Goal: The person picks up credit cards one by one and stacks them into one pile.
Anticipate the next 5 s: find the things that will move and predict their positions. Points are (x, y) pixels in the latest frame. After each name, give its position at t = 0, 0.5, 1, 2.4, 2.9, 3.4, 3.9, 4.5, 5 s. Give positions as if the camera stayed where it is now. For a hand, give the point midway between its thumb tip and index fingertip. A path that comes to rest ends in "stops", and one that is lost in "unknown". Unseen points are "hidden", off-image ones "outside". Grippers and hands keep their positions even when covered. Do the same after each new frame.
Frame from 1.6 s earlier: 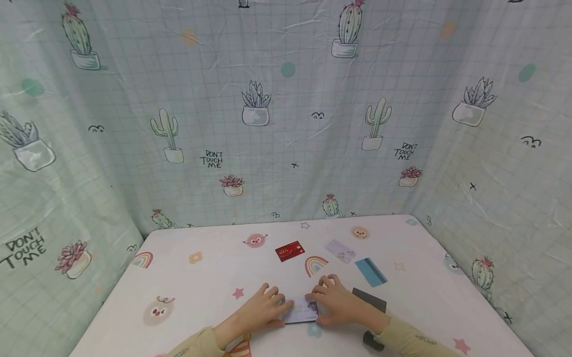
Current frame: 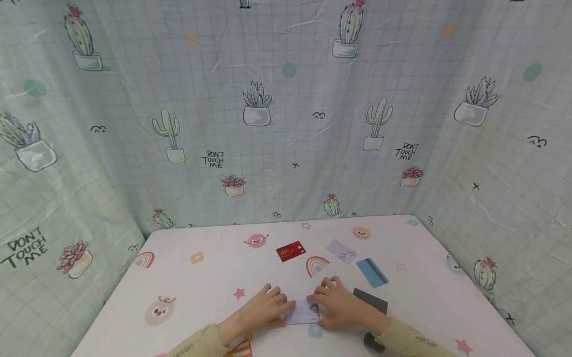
left hand: (289, 317) (289, 317) (289, 313) (278, 277) (275, 264) (276, 257) (279, 254) (284, 255) (284, 255)
right hand: (310, 313) (310, 314) (311, 306) (312, 268) (308, 258) (304, 250) (298, 248) (293, 248) (293, 250)

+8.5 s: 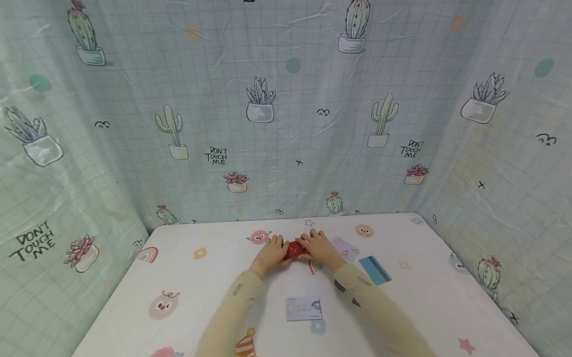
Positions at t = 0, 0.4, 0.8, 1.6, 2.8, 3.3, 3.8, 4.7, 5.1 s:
red VIP card: (294, 250) (294, 251) (295, 254) (296, 260) (299, 272) (301, 284) (303, 293) (304, 303) (304, 306)
left hand: (287, 251) (286, 254) (287, 256) (286, 263) (285, 275) (288, 287) (289, 298) (291, 308) (291, 310)
right hand: (295, 249) (296, 251) (298, 254) (299, 260) (306, 274) (309, 286) (311, 295) (312, 305) (311, 307)

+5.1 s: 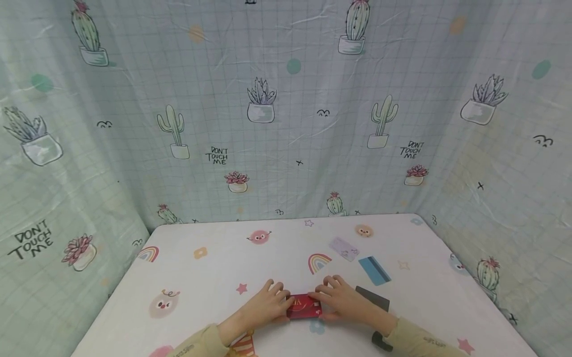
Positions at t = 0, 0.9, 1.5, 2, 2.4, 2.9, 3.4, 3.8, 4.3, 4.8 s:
left hand: (291, 311) (292, 314) (292, 314) (291, 313) (291, 313) (291, 313) (291, 314) (290, 308) (286, 302) (288, 292)
right hand: (311, 308) (311, 312) (312, 313) (312, 312) (310, 312) (311, 312) (311, 312) (315, 307) (322, 300) (331, 285)

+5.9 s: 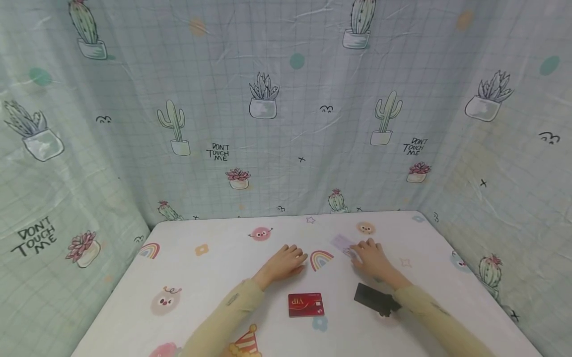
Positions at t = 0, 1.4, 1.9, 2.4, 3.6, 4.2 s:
lilac patterned card: (345, 246) (342, 248) (341, 257) (342, 260) stops
left hand: (304, 263) (325, 255) (325, 257) (329, 263) (334, 263) (334, 263)

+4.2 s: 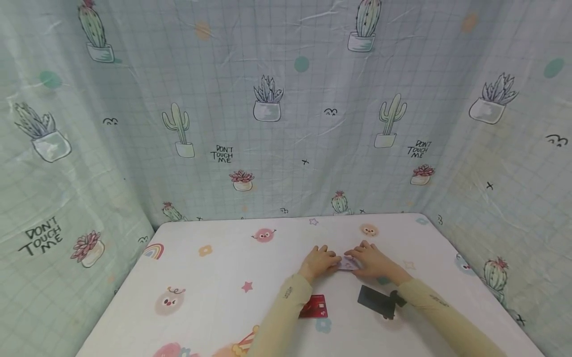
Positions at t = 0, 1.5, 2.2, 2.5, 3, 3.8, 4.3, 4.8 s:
lilac patterned card: (348, 263) (346, 263) (345, 264) (346, 265) (344, 267) (336, 273) (328, 283) (316, 294)
left hand: (337, 265) (334, 267) (335, 268) (335, 269) (333, 271) (325, 278) (317, 288) (305, 301)
right hand: (348, 265) (346, 266) (347, 267) (347, 268) (346, 270) (339, 276) (332, 284) (322, 295)

